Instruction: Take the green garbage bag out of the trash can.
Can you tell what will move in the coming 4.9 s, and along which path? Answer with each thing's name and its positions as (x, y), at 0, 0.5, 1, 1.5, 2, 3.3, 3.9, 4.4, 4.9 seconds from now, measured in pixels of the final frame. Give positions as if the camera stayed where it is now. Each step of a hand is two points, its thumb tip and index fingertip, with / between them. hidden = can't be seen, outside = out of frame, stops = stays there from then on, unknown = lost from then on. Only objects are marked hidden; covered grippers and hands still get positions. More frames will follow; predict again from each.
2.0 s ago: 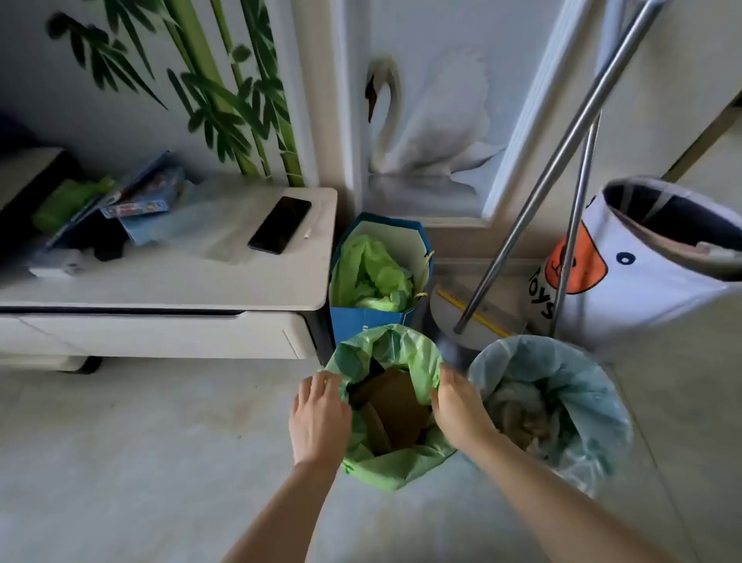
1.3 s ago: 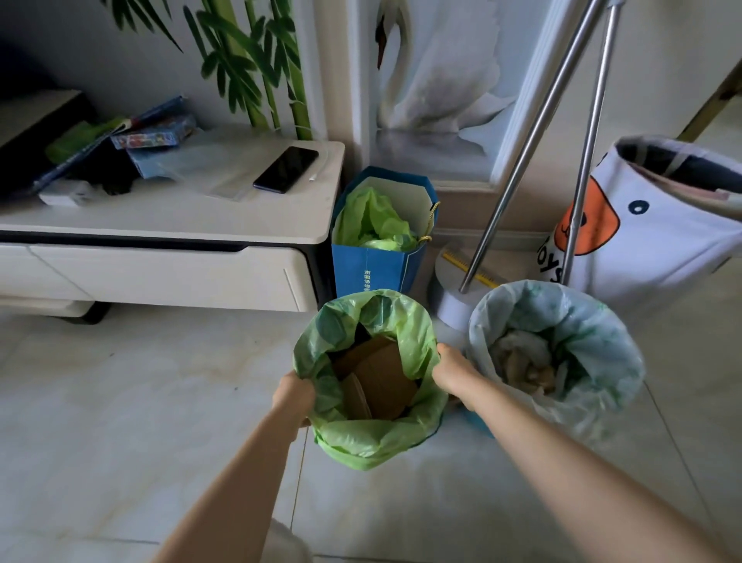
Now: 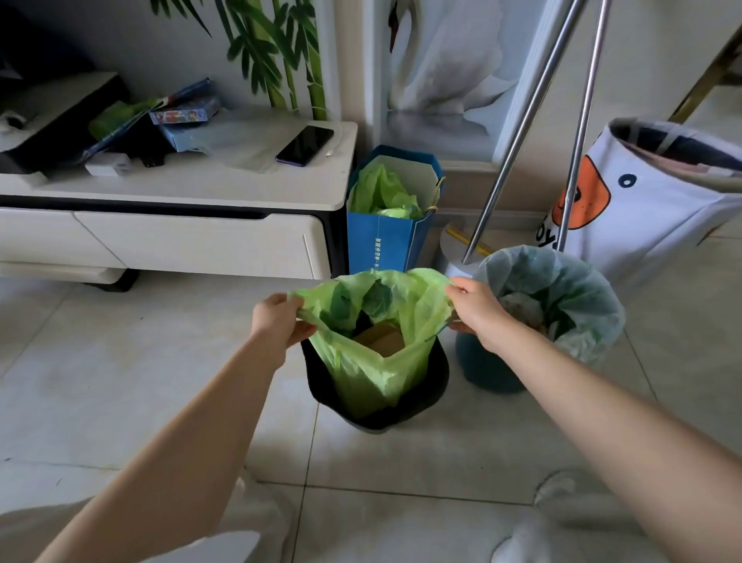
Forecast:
green garbage bag: (373, 337) (377, 360) (375, 360) (385, 350) (392, 349) (372, 283) (389, 199) (400, 234) (377, 447)
left hand: (299, 304)/(302, 304) (253, 386)/(242, 390) (313, 336)/(299, 327) (316, 293)/(312, 307) (322, 343)/(293, 345) (274, 285)/(288, 287) (272, 111)/(284, 116) (120, 90)/(140, 90) (184, 373)/(189, 387)
right hand: (451, 286)/(438, 283) (503, 361)/(495, 352) (451, 331)/(459, 304) (434, 301)/(424, 306) (478, 302)/(467, 294) (466, 262)/(468, 275) (522, 91)/(511, 95) (736, 34)/(707, 77) (586, 382)/(587, 401)

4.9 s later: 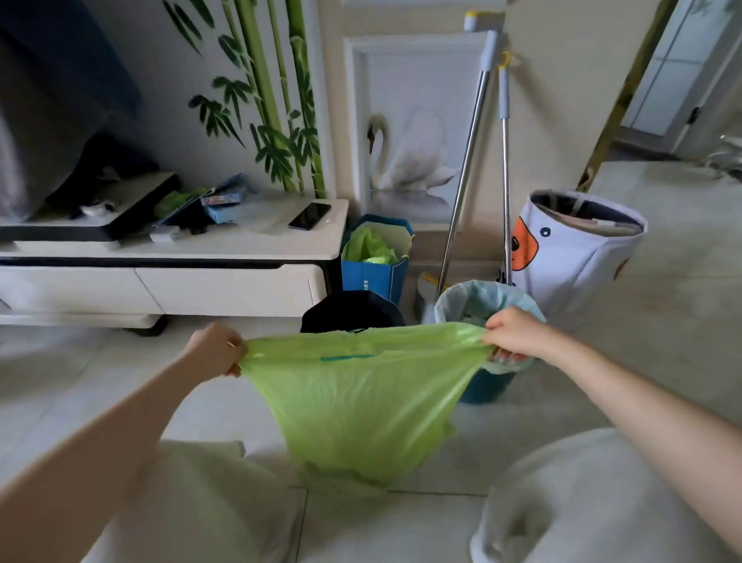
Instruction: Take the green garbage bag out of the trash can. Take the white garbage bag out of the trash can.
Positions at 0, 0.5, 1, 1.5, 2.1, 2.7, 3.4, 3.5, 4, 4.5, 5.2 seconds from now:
green garbage bag: (362, 400) (357, 400) (343, 389) (352, 409) stops
left hand: (234, 351)/(238, 359) (237, 359)/(242, 368) (245, 340)/(246, 339) (330, 310)/(337, 305) (434, 328)/(438, 323) (450, 315)/(444, 311) (412, 321)/(412, 318) (424, 315)/(420, 312) (456, 292)/(443, 298) (433, 288)/(418, 284) (436, 303)/(432, 306)
right hand: (489, 341)/(489, 352) (466, 359)/(469, 367) (434, 339)/(435, 344) (475, 340)/(472, 344) (524, 339)/(532, 352) (530, 323)/(533, 326) (550, 362)/(556, 365) (540, 343)/(550, 348) (516, 305)/(522, 315) (564, 302)/(558, 298) (553, 303)/(565, 308)

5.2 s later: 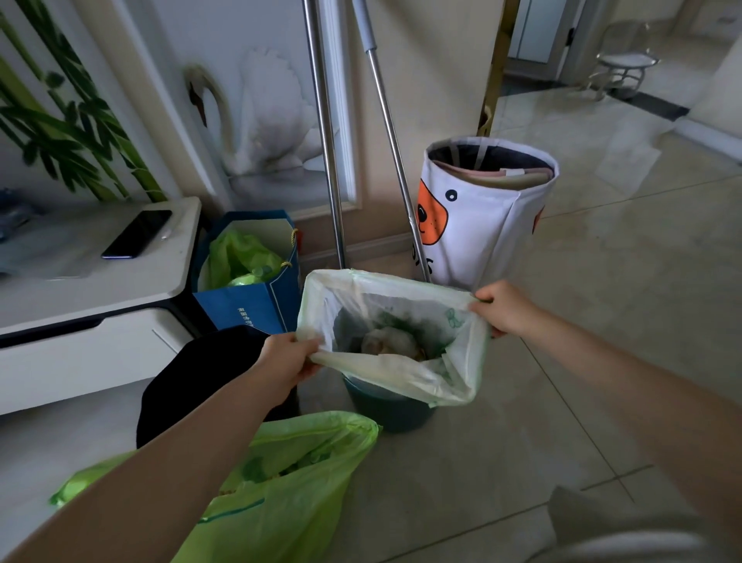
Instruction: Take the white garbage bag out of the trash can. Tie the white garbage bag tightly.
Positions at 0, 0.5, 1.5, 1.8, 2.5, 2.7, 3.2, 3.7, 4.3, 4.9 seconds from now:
white garbage bag with green print: (392, 337) (389, 280) outside outside outside outside outside outside outside outside
left hand: (322, 342)/(319, 344) (307, 234)/(308, 239) (240, 261)/(237, 263) (259, 421)/(254, 429) (247, 531)/(245, 529) (242, 520)/(234, 529) (238, 539)/outside (245, 437)/(250, 449) (334, 448)/(351, 431) (419, 562)/(406, 467)
right hand: (472, 304)/(486, 315) (480, 191)/(470, 193) (741, 167)/(701, 230) (585, 360)/(586, 387) (527, 462)/(531, 471) (530, 472)/(543, 484) (522, 463)/(522, 471) (523, 367)/(528, 389) (410, 434)/(407, 446) (406, 444)/(402, 456)

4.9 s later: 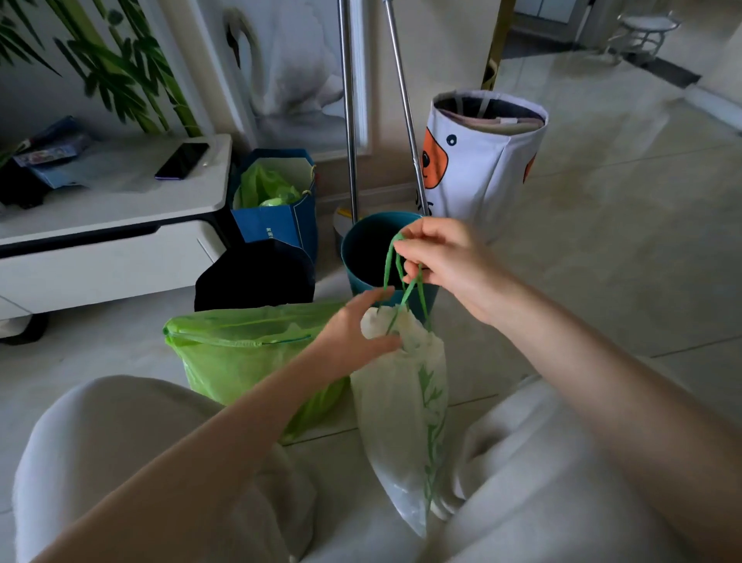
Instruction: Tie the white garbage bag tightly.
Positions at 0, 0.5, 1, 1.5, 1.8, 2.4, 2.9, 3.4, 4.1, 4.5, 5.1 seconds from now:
white garbage bag with green print: (400, 406) (407, 415) (392, 412) (381, 413) (380, 412) (371, 414) (378, 426) (378, 418) (378, 426) stops
left hand: (401, 339)/(396, 294) (407, 320)/(402, 335) (406, 331)/(403, 308) (387, 333)/(386, 327) (380, 318)/(383, 321) (376, 312)/(383, 318) (398, 336)/(394, 351) (375, 316)/(384, 322) (373, 338)/(379, 333) (364, 332)/(368, 324) (371, 333)/(364, 331)
right hand: (396, 245)/(394, 253) (411, 208)/(411, 225) (409, 225)/(394, 218) (425, 211)/(416, 199) (434, 205)/(427, 202) (434, 214)/(430, 217) (407, 219)/(400, 215) (390, 309)/(395, 331) (377, 340)/(374, 333) (374, 338)/(377, 334) (374, 337)/(369, 330)

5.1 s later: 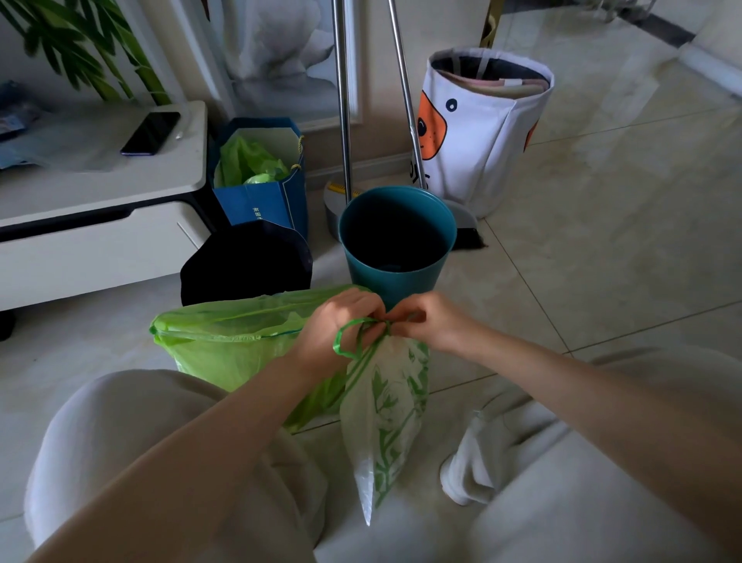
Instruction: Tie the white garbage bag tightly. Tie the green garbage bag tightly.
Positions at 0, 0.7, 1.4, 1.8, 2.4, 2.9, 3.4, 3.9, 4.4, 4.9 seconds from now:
green garbage bag: (249, 342) (249, 342) (249, 342) (249, 342) (249, 342) (249, 342) (215, 341) (216, 363) (106, 440) (85, 485)
left hand: (386, 325)/(376, 322) (382, 327)/(373, 326) (300, 290)/(307, 304) (277, 368)/(270, 387) (250, 348)/(262, 348) (262, 350)/(282, 325) (253, 347)/(274, 342) (256, 373)/(264, 375) (135, 293)/(148, 297) (179, 297)/(200, 295)
right hand: (387, 328)/(381, 321) (431, 312)/(453, 315) (473, 246)/(477, 259) (482, 301)/(479, 306) (390, 282)/(387, 277) (288, 285)/(284, 279) (270, 299)/(272, 302) (264, 305)/(269, 308) (212, 250)/(206, 262) (211, 306)/(210, 299)

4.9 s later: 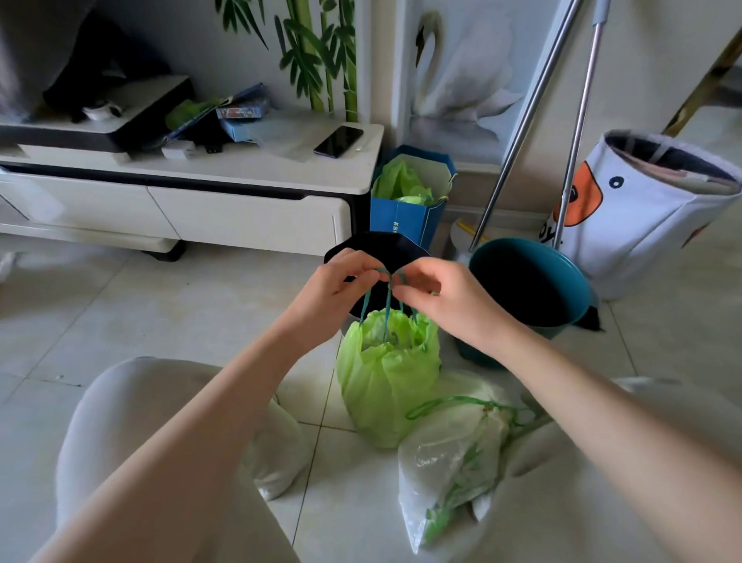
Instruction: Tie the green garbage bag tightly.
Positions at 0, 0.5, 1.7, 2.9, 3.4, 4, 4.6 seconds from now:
green garbage bag: (387, 374) (386, 375) (387, 390) (388, 379) (394, 413) (382, 400) (382, 408)
left hand: (371, 274)/(388, 278) (367, 310)/(384, 291) (400, 330)/(378, 345) (380, 301)/(381, 317) (422, 358)/(413, 367) (387, 320)/(395, 328) (384, 343)/(385, 345)
right hand: (394, 289)/(391, 284) (402, 276)/(399, 281) (414, 244)/(400, 226) (472, 200)/(463, 202) (421, 237)/(407, 234) (410, 304)/(428, 321) (383, 348)/(383, 345)

